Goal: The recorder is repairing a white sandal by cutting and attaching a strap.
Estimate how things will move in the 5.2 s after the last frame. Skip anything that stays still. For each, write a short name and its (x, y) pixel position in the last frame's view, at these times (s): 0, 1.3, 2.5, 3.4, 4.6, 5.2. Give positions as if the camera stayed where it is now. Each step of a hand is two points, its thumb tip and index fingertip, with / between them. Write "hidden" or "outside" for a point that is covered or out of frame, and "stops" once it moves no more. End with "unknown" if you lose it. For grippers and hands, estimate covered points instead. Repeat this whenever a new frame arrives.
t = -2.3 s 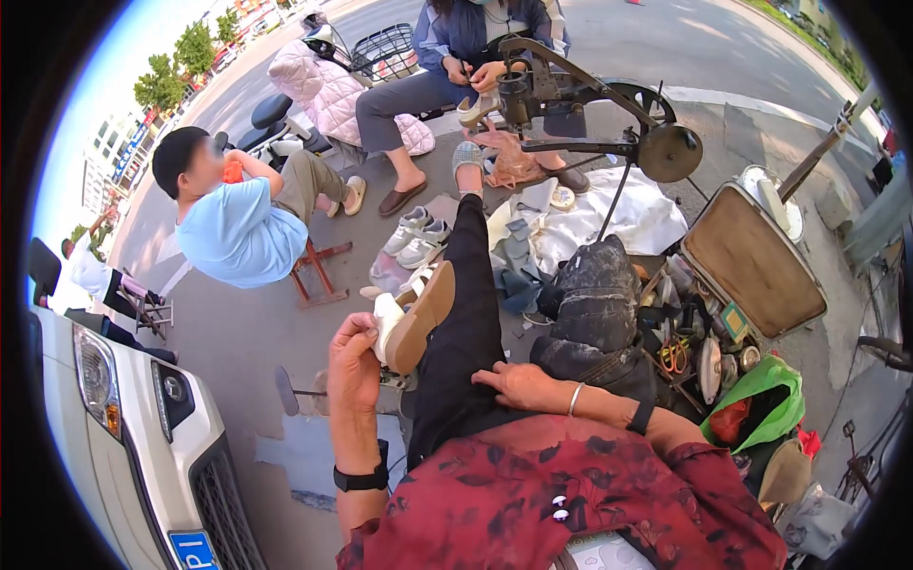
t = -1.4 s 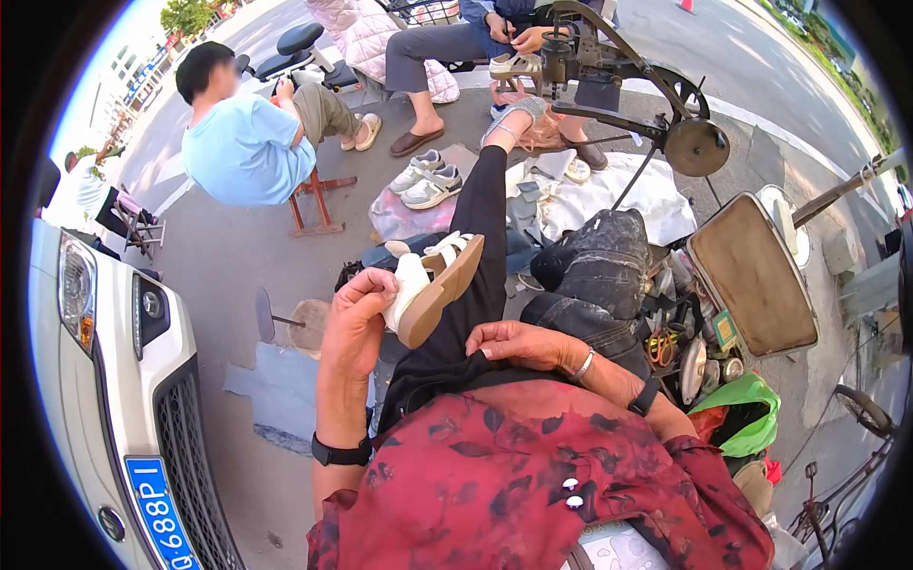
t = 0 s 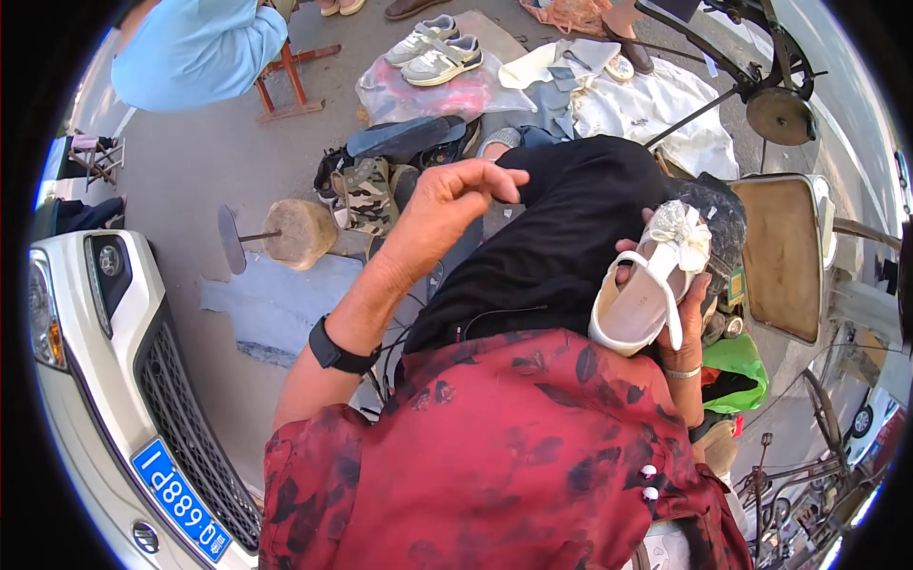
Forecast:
white sandal with flower: (649, 279) (642, 279) (640, 252) (642, 252) (631, 198) (594, 199)
left hand: (495, 222)/(507, 221) (494, 211)/(506, 206) (480, 178)/(486, 166) (469, 207)/(467, 187) (595, 179)/(601, 159) (554, 180)/(558, 172)
right hand: (722, 275)/(653, 217) (703, 288)/(650, 233) (697, 232)/(632, 233) (692, 231)/(624, 237) (672, 202)/(642, 176) (616, 215)/(619, 198)

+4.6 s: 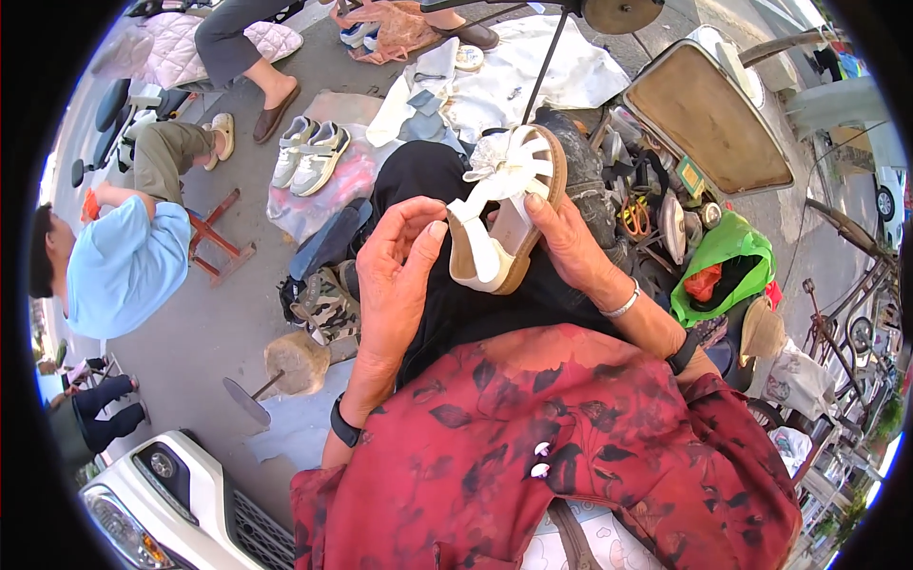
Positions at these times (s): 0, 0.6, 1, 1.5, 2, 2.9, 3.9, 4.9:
white sandal with flower: (505, 208) (475, 231) (485, 227) (467, 239) (445, 244) (485, 241) (473, 262) (489, 267)
yellow utility knife: hidden (637, 209) (637, 209) (637, 209) (620, 203) (639, 218) (630, 194) (583, 254)
orange-handled scissors: hidden (670, 209) (648, 214) (634, 218) (622, 214) stops
left hand: (450, 229)/(449, 203) (429, 241)/(431, 230) (442, 226)/(439, 214) (472, 292)/(457, 275) (460, 299)/(444, 285) (497, 285)/(490, 270) (464, 285)/(469, 265) (481, 296)/(486, 287)
right hand: (536, 191)/(510, 175) (495, 237)/(503, 208) (643, 177)/(631, 175) (629, 241)/(629, 243) (627, 203)/(636, 204) (639, 211)/(638, 220) (627, 206)/(615, 201) (608, 259)/(586, 224)

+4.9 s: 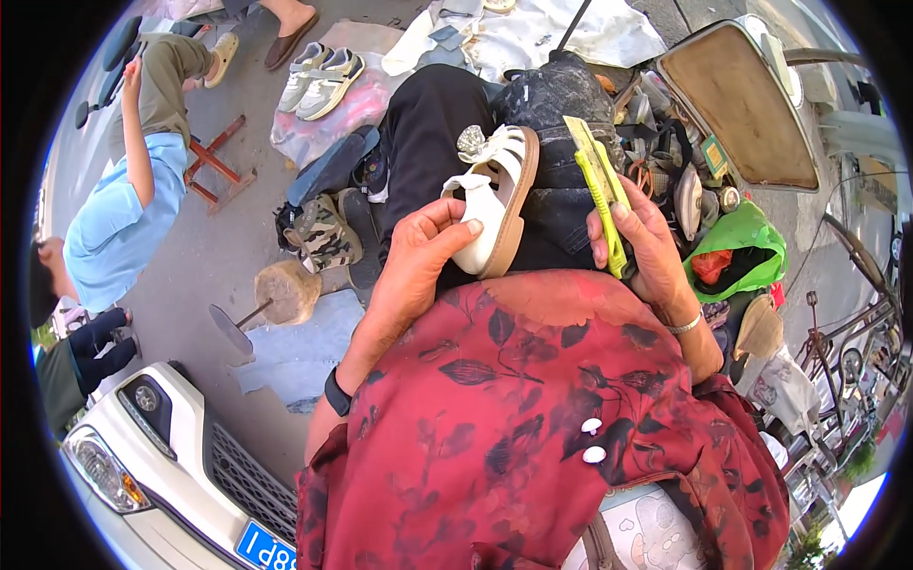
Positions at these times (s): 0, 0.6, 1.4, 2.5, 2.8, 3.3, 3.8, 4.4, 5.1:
yellow utility knife: (599, 194) (595, 194) (578, 195) (560, 244) (555, 234) (567, 189) (560, 227) (553, 215) (551, 219)
right hand: (623, 210)/(603, 171) (625, 217)/(609, 178) (600, 242)/(586, 179) (603, 267)/(569, 232) (598, 270)/(570, 225) (609, 231)/(584, 181) (610, 243)/(576, 214) (603, 229)/(566, 203) (603, 230)/(560, 202)

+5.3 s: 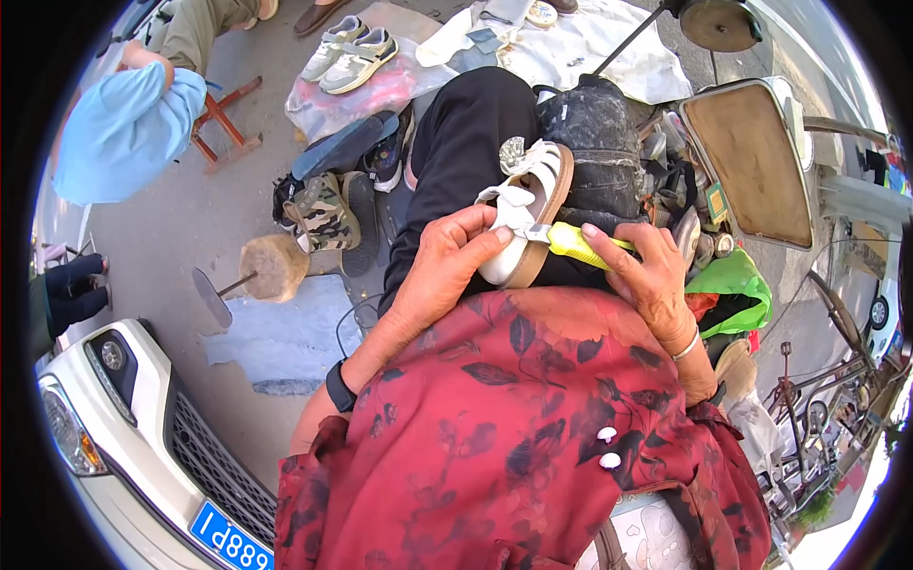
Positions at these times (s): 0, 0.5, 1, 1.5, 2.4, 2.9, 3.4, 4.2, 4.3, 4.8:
white sandal with flower: (526, 211) (526, 214) (527, 212) (523, 217) (528, 209) (522, 202) (556, 228) (543, 230) (544, 225) (548, 213)
yellow utility knife: (576, 244) (602, 207) (630, 200) (593, 227) (581, 213) (583, 204) (647, 159) (682, 125) (672, 149) (592, 224)
left hand: (512, 233)/(523, 223) (516, 241)/(526, 230) (507, 212)/(514, 186) (513, 199)/(506, 199) (521, 183)/(512, 183) (517, 164)/(510, 165) (556, 221)/(548, 213) (531, 233)/(530, 224) (532, 224)/(526, 220) (540, 207)/(537, 208)
right hand: (620, 261)/(591, 230) (634, 239)/(624, 188) (648, 235)/(635, 200) (636, 249)/(619, 204) (631, 229)/(604, 189) (631, 219)/(610, 178) (655, 203)/(629, 167) (683, 157)/(661, 132) (680, 189)/(662, 156) (641, 232)/(618, 198)

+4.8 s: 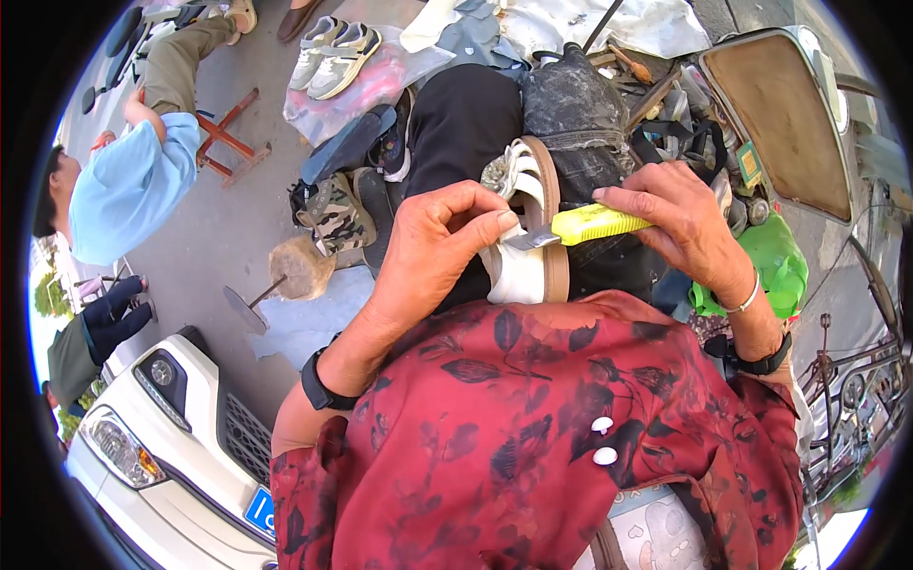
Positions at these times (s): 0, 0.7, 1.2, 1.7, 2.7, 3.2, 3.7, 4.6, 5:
yellow utility knife: (585, 224) (574, 206) (576, 199) (577, 196) (587, 189) (589, 195) (592, 194) (586, 188) (591, 186)
left hand: (515, 219)/(515, 219) (519, 207)/(510, 209) (516, 190)/(511, 195) (520, 181)/(513, 186) (524, 172)/(519, 173) (528, 168)/(522, 168) (532, 168)/(523, 169) (534, 168)/(525, 163) (528, 167)/(521, 162)
right hand: (645, 227)/(611, 195) (641, 209)/(602, 184) (646, 209)/(607, 177) (647, 208)/(610, 177) (653, 206)/(618, 175) (655, 214)/(618, 177) (657, 214)/(621, 177) (646, 203)/(611, 169) (654, 202)/(619, 167)

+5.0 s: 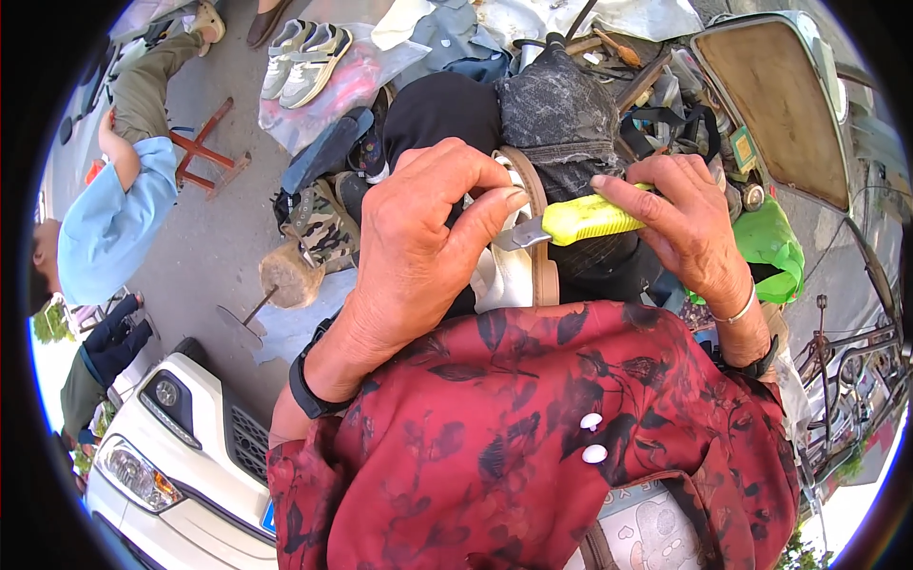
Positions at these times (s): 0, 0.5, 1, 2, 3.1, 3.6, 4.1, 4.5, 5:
white sandal with flower: (518, 232) (518, 233) (518, 233) (508, 242) (508, 242) (508, 242) (508, 242) (499, 249) (496, 260)
yellow utility knife: (576, 219) (587, 223) (593, 226) (705, 169) (692, 171) (692, 171) (692, 171) hidden hidden
black strap strip: hidden hidden hidden (662, 114) (745, 140) (777, 158) (731, 141) (605, 114) (499, 150)
left hand: (507, 195)/(499, 191) (500, 192)/(492, 188) (505, 187)/(494, 183) (343, 246)/(343, 229) (350, 235)/(354, 228) (371, 237)/(377, 226) (458, 276)/(455, 239) (447, 193)/(450, 175) (479, 214)/(461, 162)
right hand: (646, 215)/(608, 183) (643, 220)/(610, 186) (642, 226)/(610, 189) (696, 176)/(690, 175) (782, 143)/(790, 143) (860, 195)/(867, 200) unknown

